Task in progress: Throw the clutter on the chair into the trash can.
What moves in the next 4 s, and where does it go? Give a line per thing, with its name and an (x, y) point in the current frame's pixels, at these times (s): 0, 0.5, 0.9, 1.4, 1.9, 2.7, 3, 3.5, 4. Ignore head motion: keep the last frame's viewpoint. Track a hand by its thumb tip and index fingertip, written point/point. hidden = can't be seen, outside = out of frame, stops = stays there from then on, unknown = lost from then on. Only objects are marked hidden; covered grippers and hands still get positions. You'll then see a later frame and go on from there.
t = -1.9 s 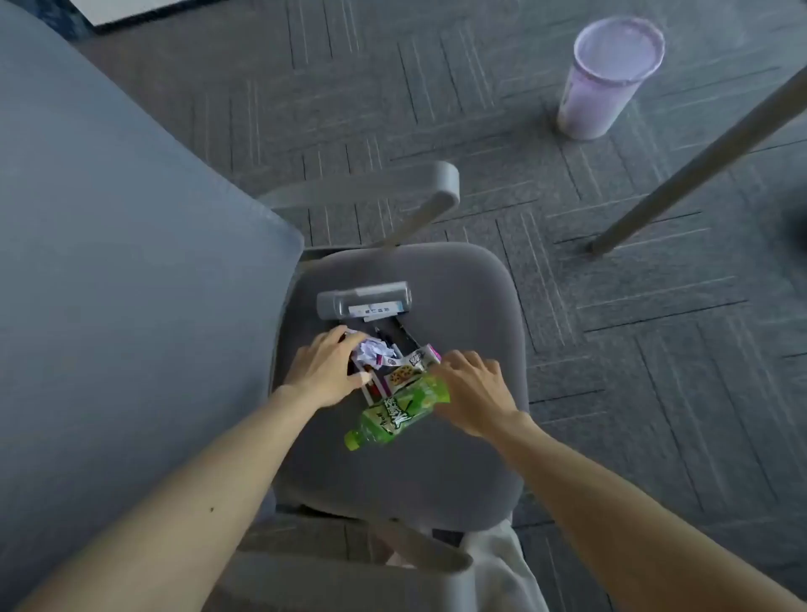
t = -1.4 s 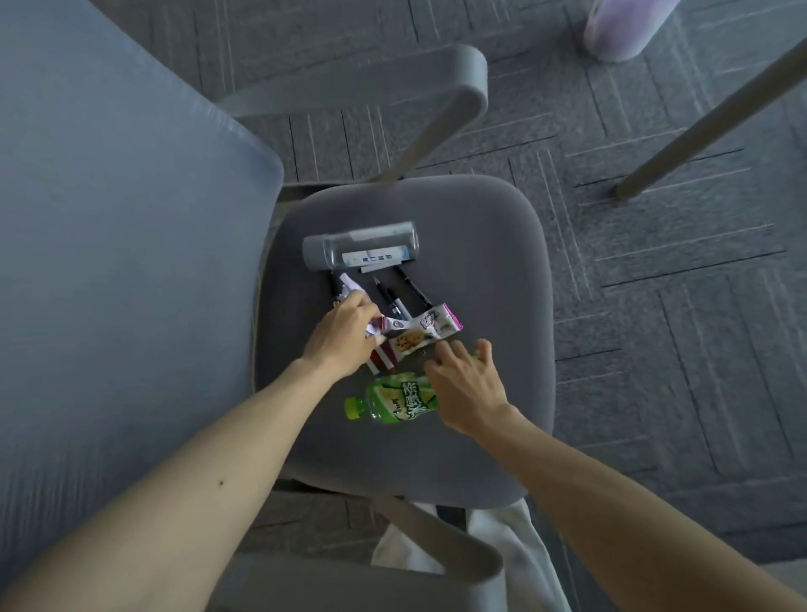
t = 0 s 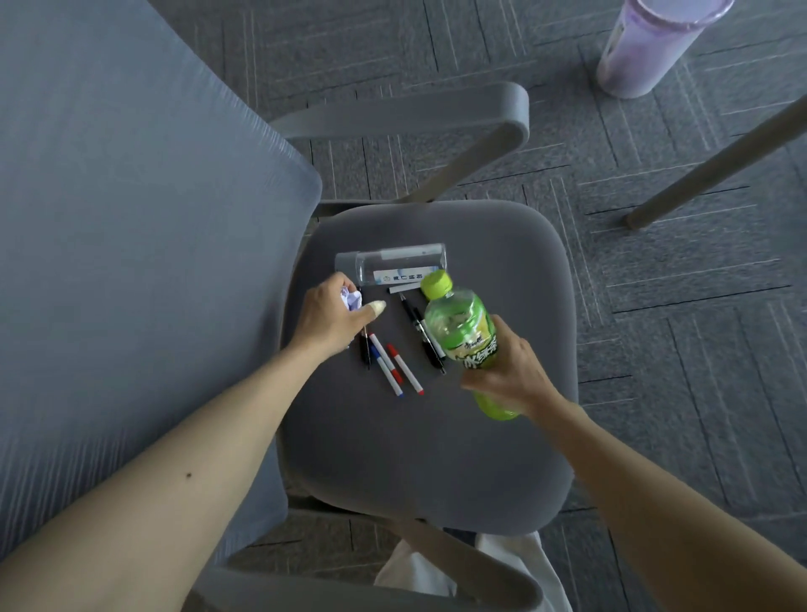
green tea bottle: (469, 341) (505, 317) (527, 303) outside hidden outside outside outside outside
clear plastic bottle: (391, 266) (411, 262) (407, 253) (626, 133) hidden outside outside outside outside
crumpled purple-white paper: (352, 299) (321, 267) (388, 252) (516, 210) outside outside outside outside outside
left hand: (376, 302)/(351, 306) (393, 290)/(392, 242) (414, 275)/(387, 259) (664, 125)/(618, 133) unknown
right hand: (464, 376)/(469, 335) (477, 340)/(487, 335) (494, 324)/(499, 320) (771, 113)/(726, 148) unknown

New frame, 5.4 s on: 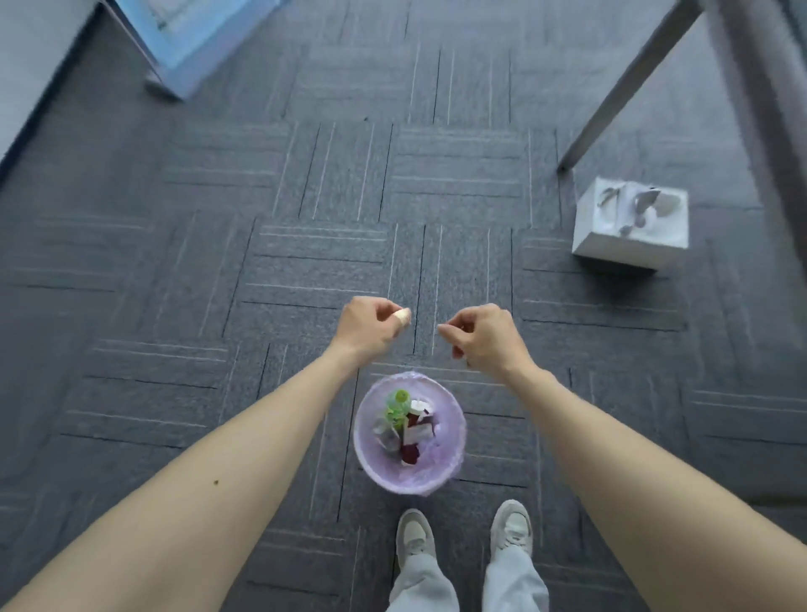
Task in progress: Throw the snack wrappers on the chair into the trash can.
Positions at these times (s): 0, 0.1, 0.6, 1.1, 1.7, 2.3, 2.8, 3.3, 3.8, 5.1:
left hand: (406, 313)/(407, 326) (438, 256)/(436, 274) unknown
right hand: (439, 329)/(447, 346) (472, 277)/(491, 298) unknown

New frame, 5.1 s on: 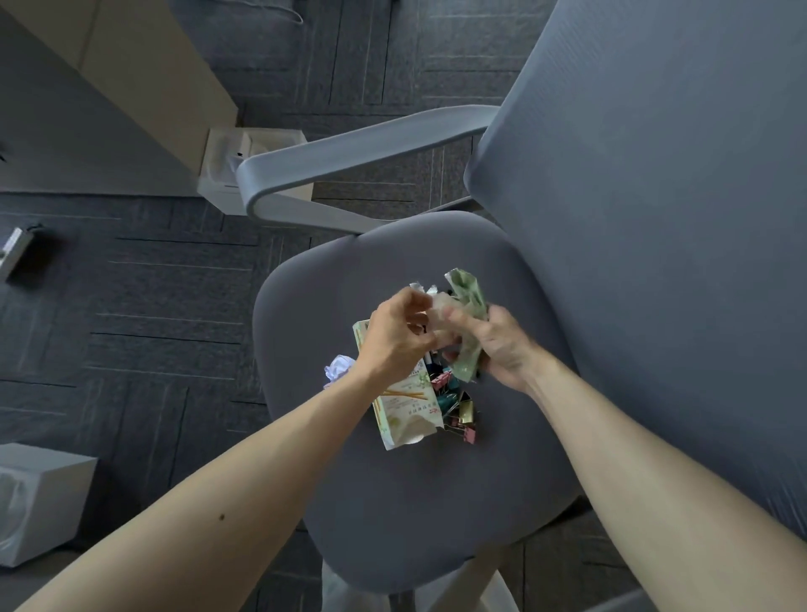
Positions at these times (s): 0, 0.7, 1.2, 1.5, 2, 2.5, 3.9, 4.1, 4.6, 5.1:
crumpled lavender paper ball: (339, 370) (339, 370) (339, 370) (362, 402) hidden hidden hidden hidden hidden hidden
pale biscuit stick box: (401, 395) (401, 395) (401, 395) (396, 378) (331, 352) (232, 338) hidden hidden hidden hidden
green snack wrapper: (468, 322) (503, 323) (473, 313) (472, 334) (473, 331) (404, 283) hidden hidden hidden hidden
clear crumpled plastic wrapper: (438, 309) (434, 303) (439, 328) (447, 352) (449, 351) (382, 309) hidden hidden hidden hidden
left hand: (457, 339)/(433, 309) (426, 304)/(427, 281) (393, 333)/(348, 317) (398, 384)/(365, 368) (325, 347)/(316, 328) (235, 319)/(222, 296) unknown
right hand: (442, 310)/(433, 311) (468, 319)/(482, 316) (434, 324)/(443, 299) (437, 347)/(440, 331) (443, 346)/(443, 337) (387, 247)/(374, 288) unknown

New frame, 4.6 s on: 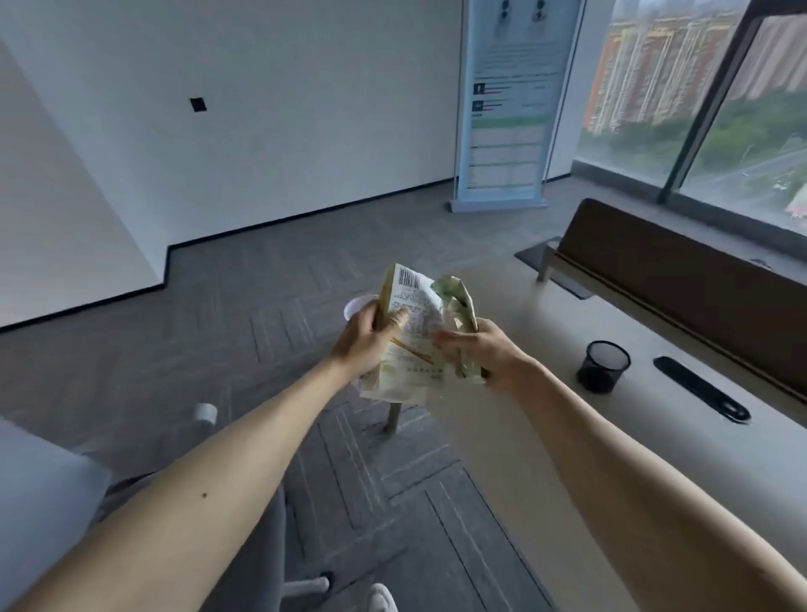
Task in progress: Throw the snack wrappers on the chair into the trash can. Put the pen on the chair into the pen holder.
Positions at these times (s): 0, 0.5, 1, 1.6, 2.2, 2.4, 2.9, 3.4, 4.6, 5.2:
crumpled lavender paper ball: hidden (303, 277) (326, 215) (343, 259) (355, 298) hidden hidden hidden hidden hidden
pale biscuit stick box: (406, 334) (324, 220) (357, 190) (352, 236) (356, 279) (357, 273) (354, 271) (354, 271) hidden hidden
green snack wrapper: (460, 324) (358, 221) (383, 197) (372, 252) (372, 294) (373, 290) (366, 289) (366, 289) hidden hidden
clear crumpled plastic wrapper: (451, 327) (349, 216) (375, 190) (367, 242) (369, 286) (368, 281) (361, 282) (361, 282) hidden hidden
left hand: (404, 309)/(402, 311) (329, 230)/(332, 238) (324, 210)/(326, 204) (344, 250)/(339, 251) (353, 294)/(352, 294) (357, 296)/(358, 296) (357, 298)/(361, 296) (379, 222)/(377, 225) (282, 246)/(283, 250) (120, 430)/(127, 425)
right hand: (432, 338)/(437, 335) (342, 240)/(345, 241) (372, 208)/(374, 212) (366, 260)/(367, 265) (366, 299)/(368, 302) (365, 295)/(368, 296) (367, 295)/(370, 301) (386, 222)/(383, 227) (237, 265)/(242, 274) (44, 452)/(52, 446)

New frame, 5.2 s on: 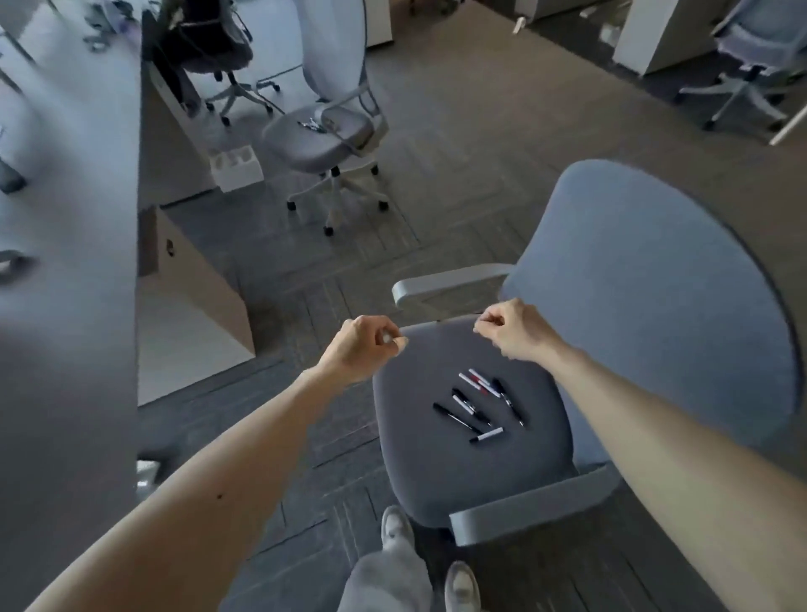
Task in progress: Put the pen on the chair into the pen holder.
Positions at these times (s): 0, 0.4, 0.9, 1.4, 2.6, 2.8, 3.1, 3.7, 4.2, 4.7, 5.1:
bunch of red, blue and black pens: (470, 396) (470, 396) (470, 396) (477, 398) (453, 380) (450, 367) (431, 351) (269, 288) outside outside outside
black click pen: (507, 401) (507, 401) (505, 400) (511, 401) (479, 404) (476, 389) (471, 369) (332, 280) (76, 254) outside outside
white marker with black cap: (487, 435) (487, 435) (487, 435) (487, 435) (472, 399) (472, 385) (463, 361) (321, 268) (42, 241) outside outside
left hand: (403, 340)/(400, 347) (439, 386)/(440, 376) (459, 419)/(472, 404) (466, 401)/(465, 399) (449, 380)/(442, 379) (448, 370)/(440, 376) (438, 347)/(437, 355) (282, 285)/(273, 284) (2, 265)/outside outside outside
right hand: (481, 325)/(487, 339) (509, 376)/(505, 381) (503, 403)/(510, 394) (510, 398)/(511, 402) (473, 397)/(478, 396) (475, 385)/(478, 387) (462, 359)/(458, 360) (319, 275)/(318, 267) (34, 241)/(55, 247) outside outside

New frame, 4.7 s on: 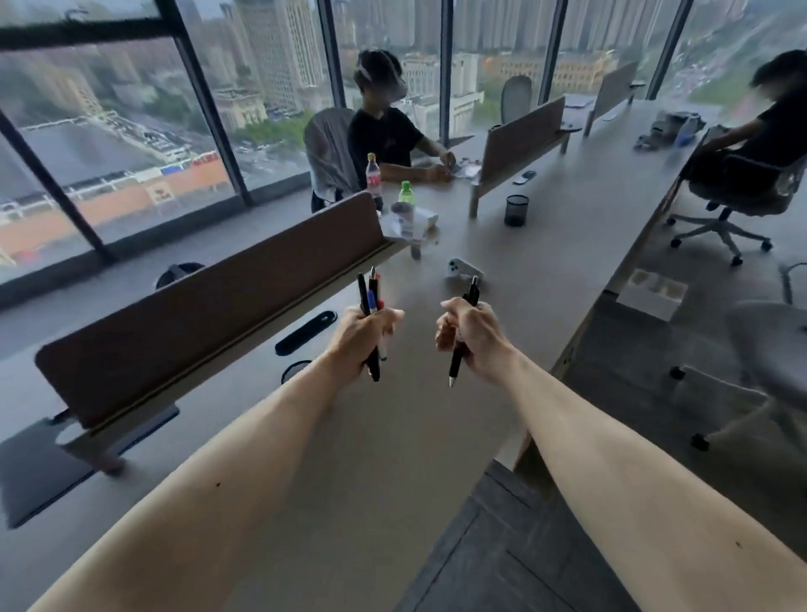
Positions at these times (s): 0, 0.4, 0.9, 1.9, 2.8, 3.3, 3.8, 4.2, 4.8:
bunch of red, blue and black pens: (372, 321) (289, 305) (273, 340) (283, 360) (263, 360) (263, 360) hidden hidden hidden
black click pen: (463, 332) (372, 291) (309, 332) (303, 358) (274, 370) hidden hidden hidden hidden
white marker with black cap: (447, 358) (365, 301) (303, 337) (302, 367) (274, 384) hidden hidden hidden hidden
left hand: (399, 316)/(390, 327) (305, 305)/(303, 316) (289, 340)/(290, 354) (297, 366)/(285, 363) (261, 368)/(250, 363) (394, 255)/(392, 257) (661, 220)/(652, 221) (769, 217)/(761, 218) outside
right hand: (442, 308)/(455, 319) (360, 283)/(359, 304) (307, 338)/(310, 347) (311, 363)/(305, 355) (296, 353)/(291, 354) (428, 256)/(427, 260) (722, 230)/(721, 234) outside outside

